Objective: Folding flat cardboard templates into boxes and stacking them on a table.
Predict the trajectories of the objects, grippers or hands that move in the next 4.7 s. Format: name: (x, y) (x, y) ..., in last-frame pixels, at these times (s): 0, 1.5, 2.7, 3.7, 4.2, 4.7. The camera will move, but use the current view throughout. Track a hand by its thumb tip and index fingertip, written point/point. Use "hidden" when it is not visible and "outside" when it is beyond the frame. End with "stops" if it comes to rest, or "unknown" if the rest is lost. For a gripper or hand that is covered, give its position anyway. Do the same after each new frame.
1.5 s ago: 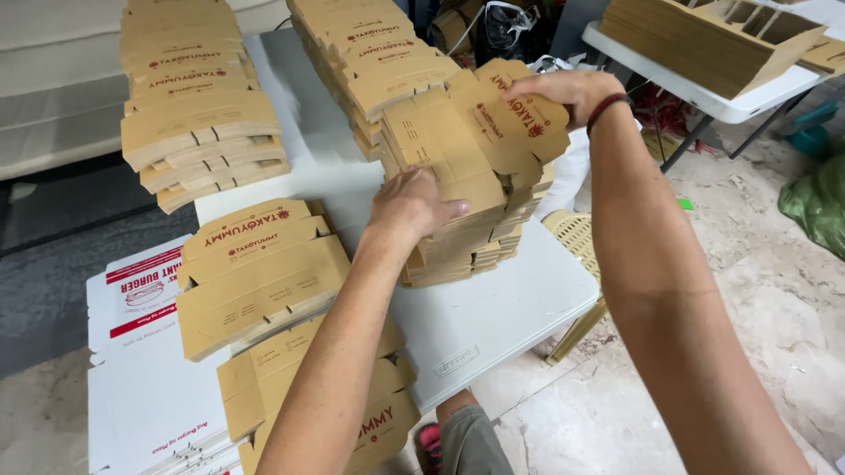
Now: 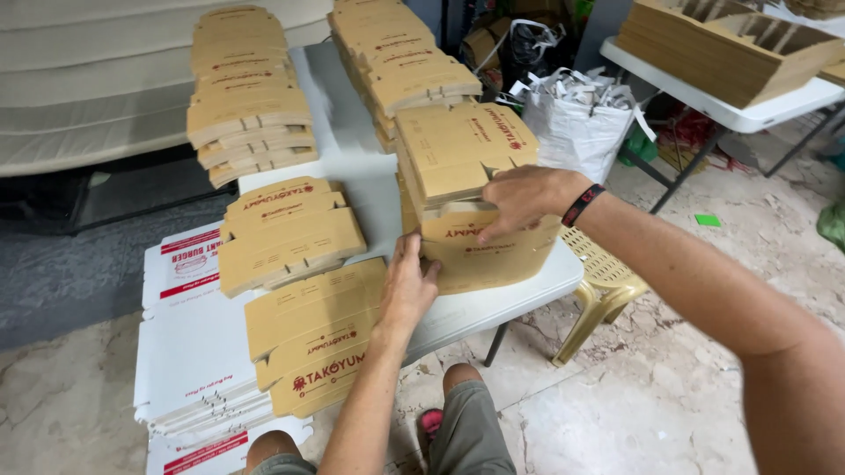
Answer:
bundle of brown Takoyummy box templates: (486, 244) outside outside outside outside outside
left hand: (438, 264)/(424, 233) outside outside outside outside outside
right hand: (478, 245)/(508, 221) outside outside outside outside outside

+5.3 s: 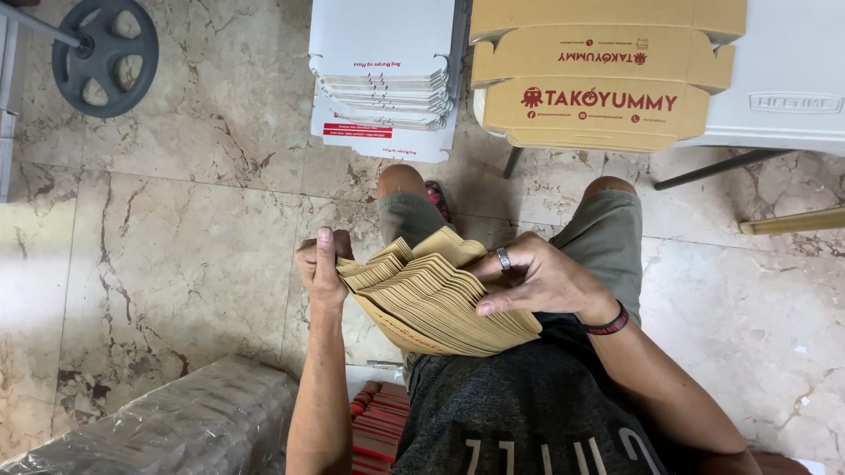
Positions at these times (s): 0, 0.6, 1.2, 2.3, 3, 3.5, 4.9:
left hand: (325, 231)/(348, 275) (327, 230)/(349, 272) (331, 227)/(354, 269) (339, 223)/(358, 266) (337, 225)/(355, 268) (341, 224)/(358, 266) (345, 223)/(359, 266)
right hand: (476, 314)/(456, 282) (480, 305)/(463, 282) (475, 317)/(449, 273) (483, 298)/(458, 277) (477, 302)/(452, 270) (474, 321)/(453, 274) (473, 311)/(450, 267)

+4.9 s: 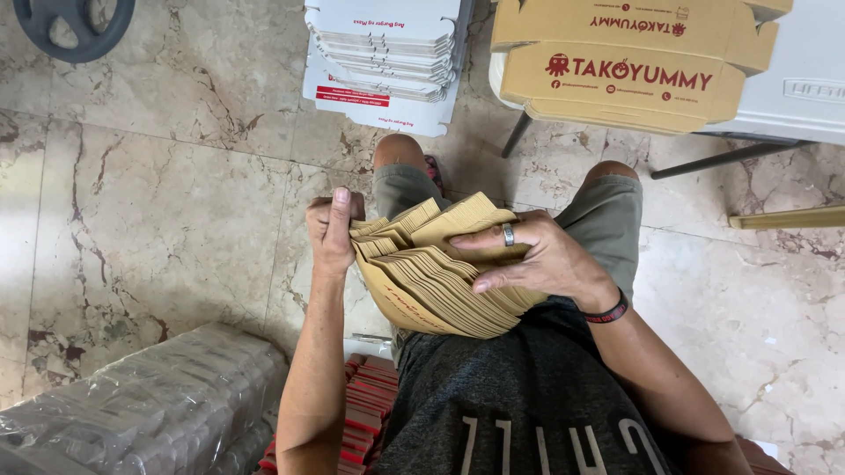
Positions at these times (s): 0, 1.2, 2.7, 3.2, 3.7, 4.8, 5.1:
bundle of brown Takoyummy box templates: (442, 270) (437, 270) (511, 234) (534, 236) (577, 241) (607, 44) (628, 31)
right hand: (478, 291)/(457, 243) (481, 256)/(464, 222) (750, 249)/(775, 224) unknown

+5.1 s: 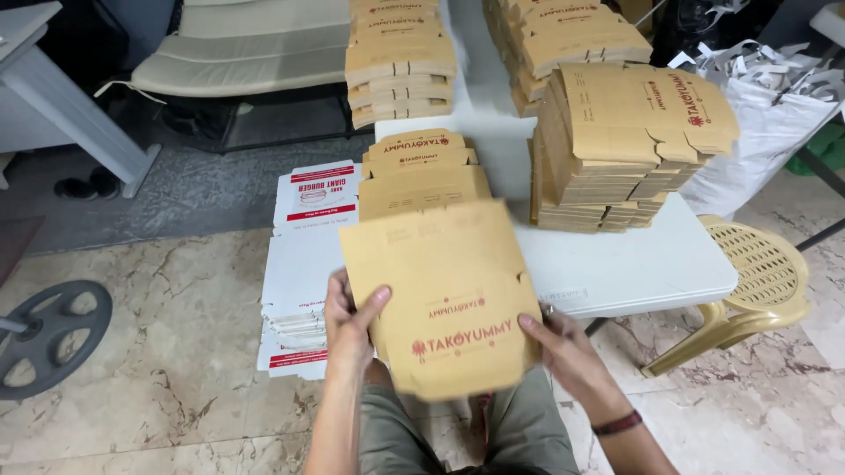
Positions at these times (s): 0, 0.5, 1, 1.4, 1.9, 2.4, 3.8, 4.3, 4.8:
bundle of brown Takoyummy box templates: (442, 298) (459, 252) (463, 264) (467, 263) (446, 204) (425, 157) (422, 165) stops
left hand: (388, 288)/(365, 269) (404, 285)/(381, 241) (413, 292)/(375, 244) (419, 295)/(371, 251) (395, 214)/(360, 189) (384, 151)/(370, 158) (444, 92)/(431, 107) (595, 152)/(548, 137) (611, 151)/(570, 130)
right hand: (512, 312)/(518, 293) (515, 278)/(526, 241) (533, 262)/(541, 222) (541, 260)/(552, 216) (512, 179)/(521, 159) (476, 128)/(491, 137) (430, 262)/(427, 255) (745, 101)/(760, 124) (676, 115)/(714, 103)

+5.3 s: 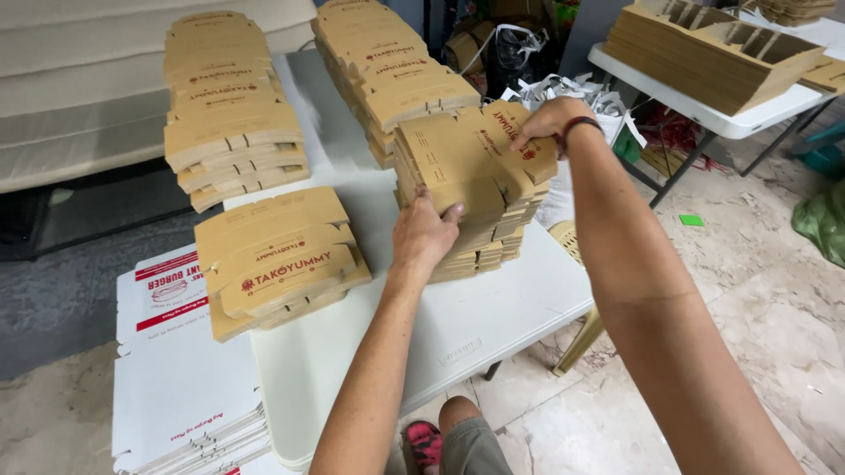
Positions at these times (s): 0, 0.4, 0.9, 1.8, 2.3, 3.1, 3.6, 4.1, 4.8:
batch of brown Takoyummy box templates: (475, 158) (482, 115) (329, 350) (338, 333) (335, 334) (368, 463) outside outside outside
left hand: (461, 204)/(422, 187) (421, 215)/(367, 175) (288, 382)/(248, 341) (288, 390)/(241, 339) (287, 390)/(249, 341) outside outside outside outside
right hand: (507, 159)/(536, 138) (510, 92)/(514, 92) (330, 355)/(322, 306) (332, 197)/(314, 238) (273, 325)/(248, 288) (405, 426)/(434, 437) outside/(390, 450) outside outside

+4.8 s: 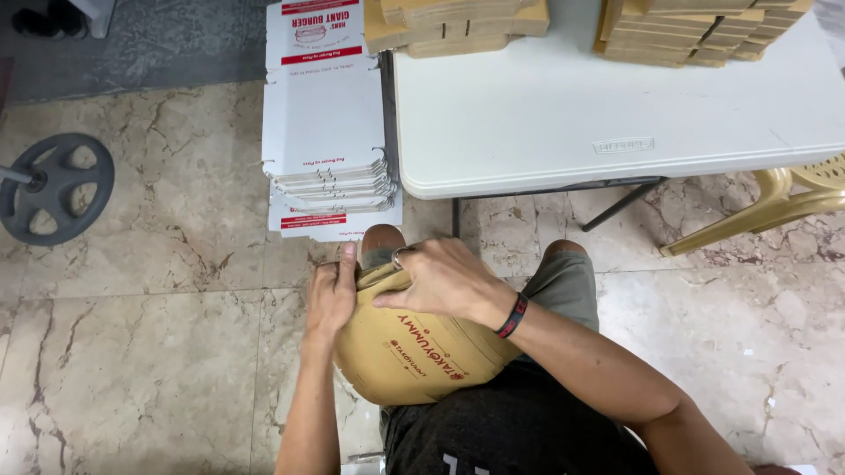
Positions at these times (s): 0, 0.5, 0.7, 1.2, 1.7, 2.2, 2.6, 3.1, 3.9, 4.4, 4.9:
batch of brown Takoyummy box templates: (422, 340) (423, 336) (423, 343) (419, 343) (408, 329) (402, 337) stops
left hand: (354, 249)/(361, 285) (321, 281)/(331, 318) (317, 286)/(332, 325) (309, 291)/(326, 331) (296, 290)/(313, 327) (287, 297)/(306, 334) (291, 294)/(310, 332) (293, 295)/(313, 329) (298, 293)/(317, 329) stops
right hand: (376, 301)/(410, 283) (491, 316)/(467, 294) (481, 330)/(467, 319) (472, 327)/(458, 318) (453, 318)/(436, 303) (440, 324)/(426, 312) (447, 301)/(423, 280) (440, 328)/(416, 301) (447, 330)/(422, 308) (439, 336)/(415, 313) (444, 316)/(415, 301)

